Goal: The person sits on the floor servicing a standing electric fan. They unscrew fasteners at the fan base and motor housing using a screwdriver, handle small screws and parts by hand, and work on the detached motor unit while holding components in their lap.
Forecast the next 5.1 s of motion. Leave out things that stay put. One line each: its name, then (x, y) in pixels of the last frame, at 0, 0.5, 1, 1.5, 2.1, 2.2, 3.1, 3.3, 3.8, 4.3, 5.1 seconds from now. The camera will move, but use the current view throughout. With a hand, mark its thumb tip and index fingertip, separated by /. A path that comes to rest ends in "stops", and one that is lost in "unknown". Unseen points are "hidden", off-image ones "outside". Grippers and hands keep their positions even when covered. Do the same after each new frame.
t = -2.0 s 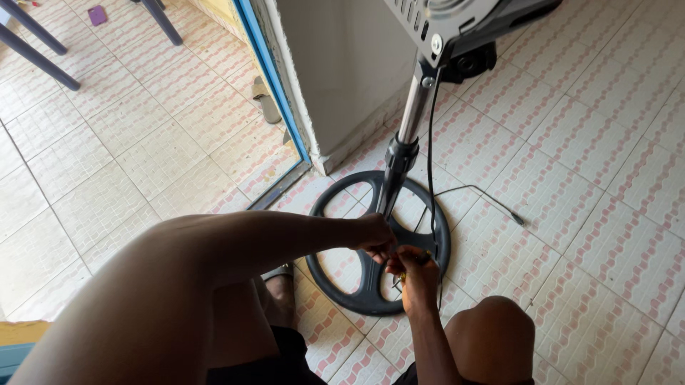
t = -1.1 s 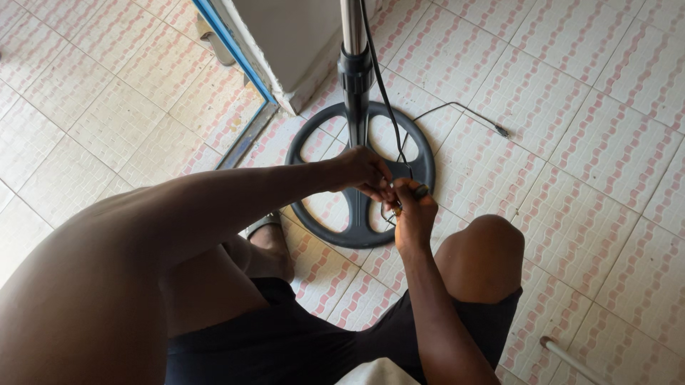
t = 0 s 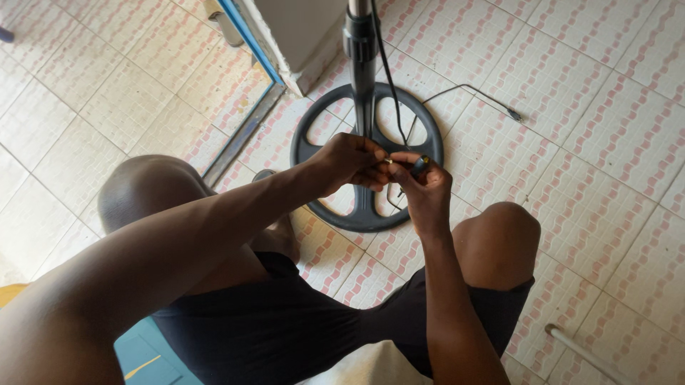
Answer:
black and yellow screwdriver: (418, 167) (407, 162) (408, 160) (408, 160) (422, 164) (422, 163) (422, 168) (427, 169) (432, 168) (437, 165) (440, 175)
small silver screw: (389, 161) (382, 157) (386, 161) (391, 157) (398, 153) (399, 154) (400, 158) (402, 156) hidden hidden hidden
left hand: (378, 151)/(382, 159) (373, 155)/(377, 162) (381, 151)/(384, 157) (378, 147)/(384, 154) (392, 150)/(396, 158) (393, 148)/(397, 155) (394, 150)/(397, 158) (397, 150)/(400, 158) (404, 161)/(410, 163) (404, 159)/(408, 162) (416, 167)/(419, 171)
right hand: (393, 166)/(394, 157) (387, 159)/(387, 162) (393, 152)/(395, 173) (387, 154)/(388, 157) (398, 159)/(403, 160) (401, 162)/(406, 156) (398, 165)/(404, 158) (403, 159)/(407, 163) (412, 162)/(415, 163) (415, 160)/(416, 160) (419, 168)/(423, 171)

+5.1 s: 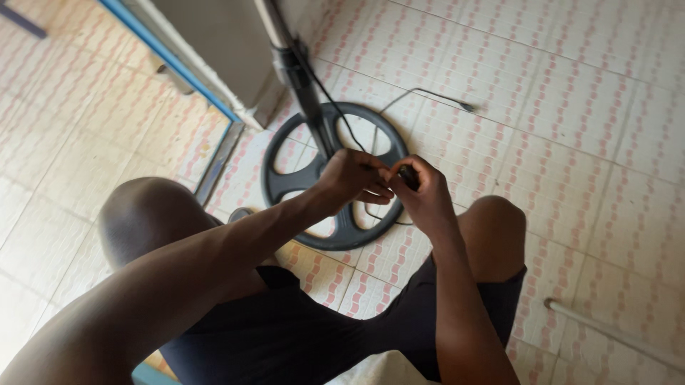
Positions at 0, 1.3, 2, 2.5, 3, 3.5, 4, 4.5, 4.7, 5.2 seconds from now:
black and yellow screwdriver: (409, 175) (421, 384) outside outside outside outside outside outside outside outside
left hand: (385, 173)/(388, 176) (366, 363)/(381, 358) outside outside outside outside outside outside outside outside
right hand: (387, 174)/(392, 175) (396, 360)/(395, 369) outside outside outside outside outside outside outside outside

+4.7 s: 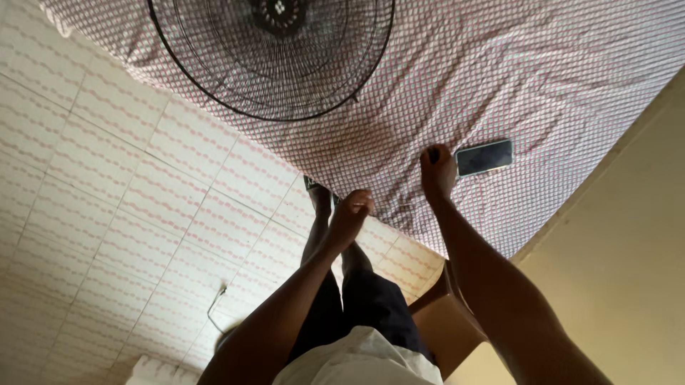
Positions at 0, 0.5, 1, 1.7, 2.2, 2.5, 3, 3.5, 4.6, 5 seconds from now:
black and yellow screwdriver: (433, 155) (440, 158) (353, 193) (274, 211) (252, 328) (223, 359) outside outside outside outside
left hand: (379, 192)/(378, 178) (328, 231)/(329, 223) (323, 217)/(326, 209) (285, 309)/(292, 298) (264, 380)/(265, 366) outside/(261, 381) outside outside outside outside
right hand: (421, 141)/(427, 142) (422, 150)/(432, 146) (341, 201)/(338, 200) (243, 217)/(260, 220) (249, 336)/(239, 336) (224, 365)/(220, 365) outside outside outside outside

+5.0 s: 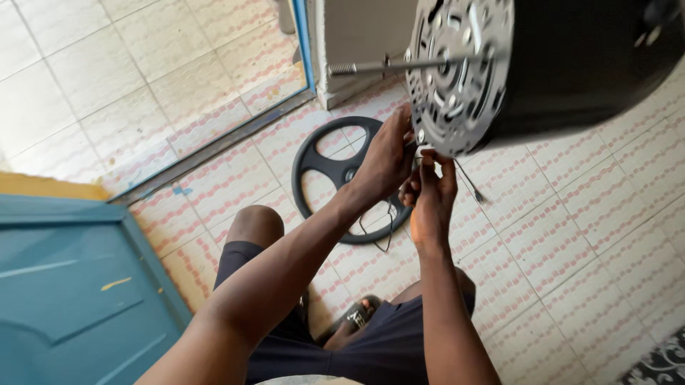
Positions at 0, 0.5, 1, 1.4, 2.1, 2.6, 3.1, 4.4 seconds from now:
black and yellow screwdriver: (426, 166) (428, 161) (419, 155) (421, 152) (436, 136) (435, 130) (443, 133) (325, 132)
left hand: (415, 141)/(421, 104) (430, 107)/(428, 73) (428, 99)/(441, 67) (430, 100)/(436, 86) (427, 66)/(446, 38) (451, 54)/(479, 30) (453, 57)/(473, 29) (295, 58)/(286, 24)
right hand: (425, 160)/(423, 151) (419, 163)/(432, 139) (423, 143)/(421, 127) (425, 144)/(421, 125) (447, 122)/(445, 121) (441, 114)/(447, 122) (455, 116)/(452, 124) (318, 116)/(324, 111)

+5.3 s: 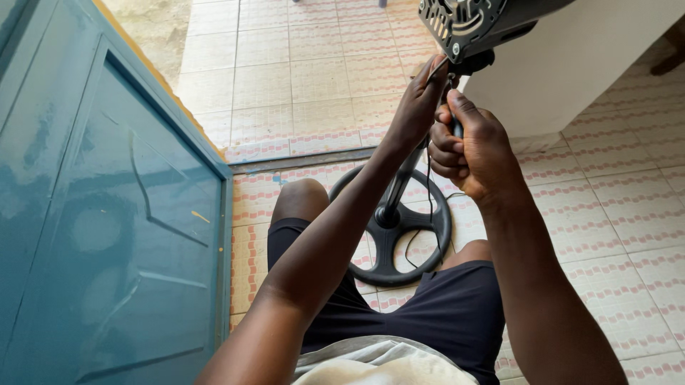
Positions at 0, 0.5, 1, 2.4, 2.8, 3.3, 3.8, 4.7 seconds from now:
black and yellow screwdriver: (455, 112) (467, 102) (468, 102) (468, 91) (473, 97) (475, 86) (477, 88) (465, 91)
left hand: (442, 64)/(453, 75) (447, 62)/(461, 73) (447, 64)/(459, 78) (453, 98)/(461, 106) (449, 87)/(468, 87) (449, 85)/(468, 90) (455, 76)/(471, 82) (444, 68)/(460, 67)
right hand: (457, 92)/(448, 120) (474, 104)/(485, 91) (470, 111)/(480, 104) (465, 105)/(461, 97) (464, 110)/(466, 89) (469, 101)/(487, 95) (471, 116)/(473, 94) (475, 124)/(451, 120)

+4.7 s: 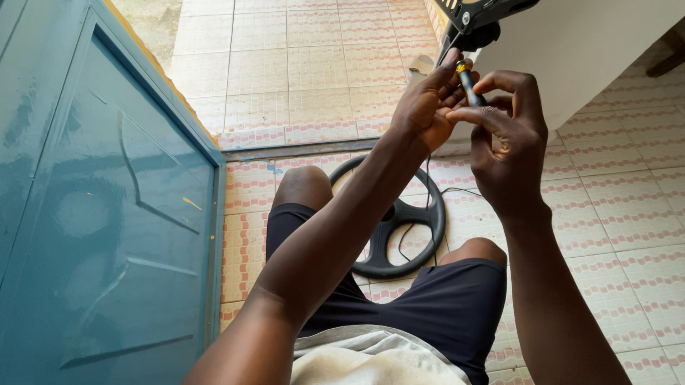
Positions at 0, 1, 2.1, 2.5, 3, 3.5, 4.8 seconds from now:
black and yellow screwdriver: (467, 82) (465, 76) (471, 84) (477, 84) (464, 94) (481, 99) (457, 83)
left hand: (446, 58)/(462, 58) (443, 53)/(462, 59) (457, 79)/(472, 82) (457, 82)/(479, 78) (448, 72)/(465, 74) (458, 73)/(473, 73) (444, 57)/(461, 61)
right hand: (475, 117)/(451, 112) (462, 104)/(458, 102) (462, 109)/(468, 94) (474, 98)/(488, 95) (458, 115)/(470, 84) (472, 94)/(488, 94) (441, 123)/(446, 101)

